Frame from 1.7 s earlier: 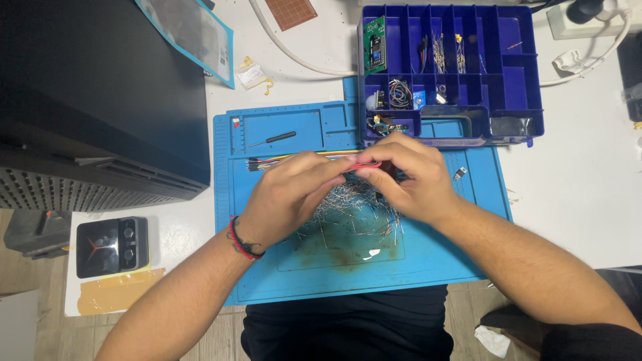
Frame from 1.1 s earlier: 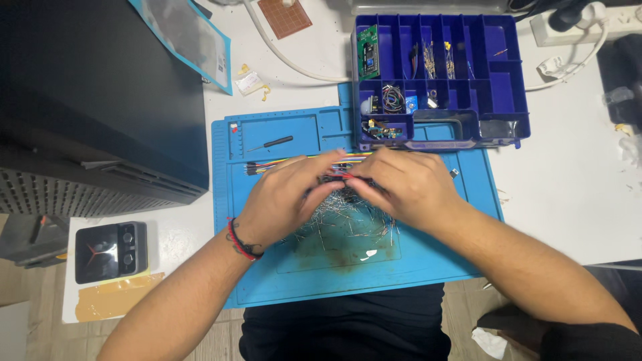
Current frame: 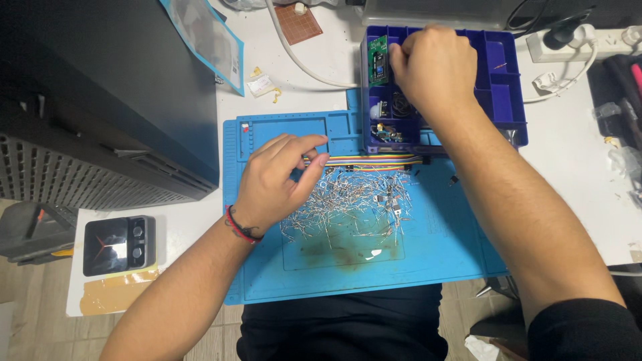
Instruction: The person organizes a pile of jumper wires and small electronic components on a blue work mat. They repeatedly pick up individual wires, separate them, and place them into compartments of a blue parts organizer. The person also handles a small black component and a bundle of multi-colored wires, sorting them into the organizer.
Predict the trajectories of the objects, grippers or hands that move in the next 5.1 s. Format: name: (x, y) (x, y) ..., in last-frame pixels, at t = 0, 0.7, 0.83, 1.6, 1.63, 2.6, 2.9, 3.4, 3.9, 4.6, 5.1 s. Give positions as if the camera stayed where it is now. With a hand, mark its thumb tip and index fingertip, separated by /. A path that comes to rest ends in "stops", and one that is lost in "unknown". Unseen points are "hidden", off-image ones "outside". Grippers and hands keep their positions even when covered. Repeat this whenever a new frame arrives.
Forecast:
long rainbow ribbon cable: (353, 160) (353, 160) (353, 160) (344, 139) (345, 139) (369, 131) (391, 149) (416, 181) (399, 191) (374, 191) (377, 216)
left hand: (324, 156)/(325, 143) (288, 142)/(300, 123) (290, 154)/(300, 141) (292, 145)/(287, 143) (291, 144)/(286, 142) (365, 218)/(333, 133) (382, 211)/(372, 161) (360, 198)/(372, 171) (340, 172)/(350, 167) (377, 214)/(372, 177) (361, 207)/(353, 206)
right hand: (399, 50)/(412, 67) (397, 67)/(398, 59) (401, 82)/(401, 82) (370, 158)/(375, 143) (369, 157)/(375, 143) (385, 191)/(375, 157) (367, 200)/(387, 158) (380, 195)/(389, 175) (383, 212)/(377, 183) (354, 210)/(352, 179) (352, 201)/(357, 212)

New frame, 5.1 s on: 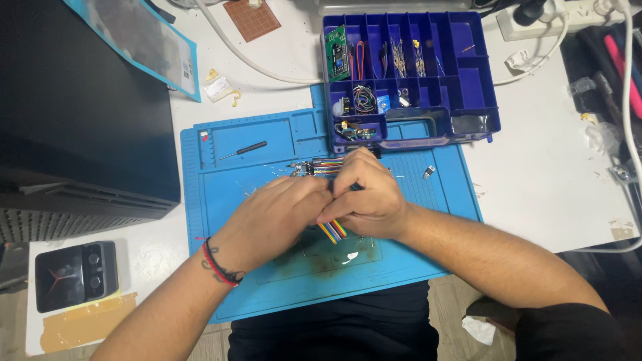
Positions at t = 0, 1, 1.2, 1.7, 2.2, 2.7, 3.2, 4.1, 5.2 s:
long rainbow ribbon cable: (332, 229) (314, 168) (312, 174) (309, 173) (387, 75) (381, 35) (380, 53) stops
left hand: (328, 212)/(319, 212) (317, 193)/(303, 142) (321, 190)/(320, 164) (318, 187)/(319, 163) (313, 183)/(311, 157) (307, 178)/(307, 159) stops
right hand: (313, 210)/(321, 219) (324, 179)/(340, 178) (323, 181)/(339, 176) (320, 178)/(320, 175) (385, 80)/(400, 48) (379, 32)/(384, 11) (382, 47)/(374, 15) (388, 73)/(373, 22) (379, 67)/(374, 25)

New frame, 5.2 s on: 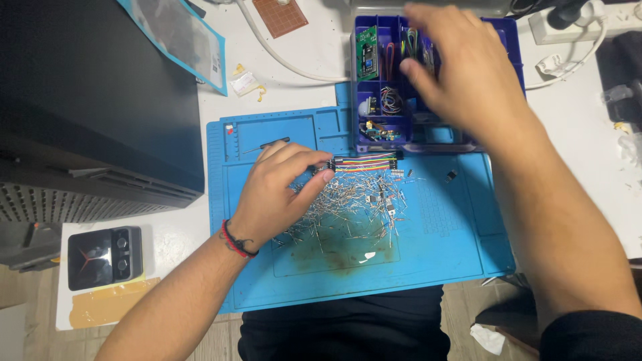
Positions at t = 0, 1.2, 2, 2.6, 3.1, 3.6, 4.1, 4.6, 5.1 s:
small electronic component: hidden hidden hidden hidden (317, 179) (327, 180) (339, 182) (373, 133) hidden
left hand: (329, 173)/(330, 160) (308, 170)/(309, 166) (310, 175)/(307, 166) (301, 160)/(302, 159) (311, 183)/(307, 181) (311, 173)/(303, 174) (334, 182)/(337, 180) (328, 171)/(335, 167) (324, 170)/(326, 161)
right hand: (408, 67)/(406, 25) (357, 186)/(360, 184) (351, 184)/(350, 179) (349, 185)/(344, 175) (348, 185)/(348, 181) (348, 183)/(347, 179) (348, 182)/(344, 179) (381, 143)/(381, 142) (409, 130)/(410, 119)

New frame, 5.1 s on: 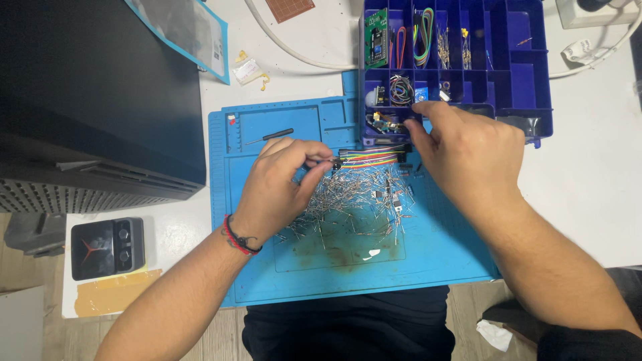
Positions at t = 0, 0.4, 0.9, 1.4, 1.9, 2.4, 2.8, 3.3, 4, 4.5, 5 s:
small black component: hidden hidden (351, 179) (351, 183) (352, 189) (348, 188) (349, 187) (409, 121) hidden hidden hidden
left hand: (327, 164)/(329, 154) (333, 171)/(338, 166) (345, 188)/(348, 176) (344, 187)/(347, 181) (345, 188)/(349, 185) (342, 186)/(345, 185) (341, 184)/(346, 182) (326, 168)/(335, 145) (314, 163)/(331, 156) (324, 185)/(317, 180) (323, 191)/(320, 187)
right hand: (419, 121)/(421, 110) (361, 171)/(359, 166) (365, 175)/(364, 182) (360, 183)/(358, 180) (356, 185)/(355, 186) (354, 190)/(351, 190) (354, 186)/(355, 188) (415, 121)/(419, 124) (432, 104)/(433, 107) (386, 154)/(381, 146) (365, 182)/(357, 163)

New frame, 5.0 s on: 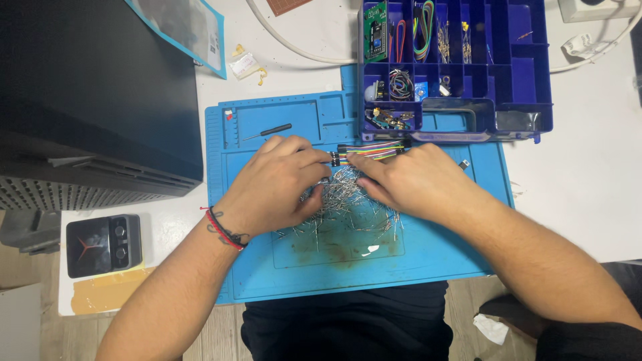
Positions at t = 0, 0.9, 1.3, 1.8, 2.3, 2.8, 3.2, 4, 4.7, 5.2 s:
short rainbow jumper wire strip: (370, 151) (370, 151) (370, 151) (358, 156) (339, 160) (330, 161) (330, 159) (331, 159) (315, 139) (314, 154)
left hand: (321, 189)/(319, 184) (327, 189)/(329, 170) (340, 192)/(344, 168) (348, 191)/(344, 168) (321, 170)/(316, 160) (317, 161)/(304, 165) (311, 173)/(304, 166) (312, 167)/(307, 163) (292, 144)/(292, 139) (295, 157)/(296, 151)
right hand: (364, 179)/(355, 160) (366, 177)/(371, 167) (386, 167)/(377, 154) (383, 156)/(381, 156) (393, 139)/(397, 141) (382, 145)/(385, 146) (365, 165)/(356, 161) (362, 175)/(343, 169) (363, 178)/(347, 175) (355, 169)/(351, 166)

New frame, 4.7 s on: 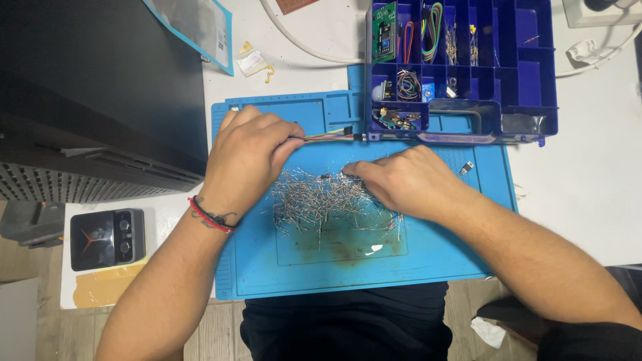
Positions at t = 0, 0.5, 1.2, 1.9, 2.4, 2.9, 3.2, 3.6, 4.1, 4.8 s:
short rainbow jumper wire strip: (324, 136) (321, 151) stops
pile of silver component leads: (331, 199) (331, 199) (331, 199) (319, 203) (324, 203) (344, 187) (348, 181) (337, 198) (341, 201) (341, 201)
left hand: (299, 141)/(300, 136) (301, 154)/(302, 148) (294, 155)/(295, 152) (296, 167)/(283, 170) (307, 192)/(307, 183) (307, 153)/(302, 147) (308, 153)/(303, 148) (318, 179)/(323, 168) (318, 184)/(312, 187) (317, 182)/(315, 182)
right hand: (369, 176)/(353, 173) (362, 167)/(357, 165) (361, 167)/(358, 165) (332, 240)/(315, 208) (341, 211)/(341, 206) (330, 269)/(301, 239) (330, 264)/(305, 224) (350, 182)/(358, 177) (345, 168)/(340, 165) (350, 169)/(354, 166)

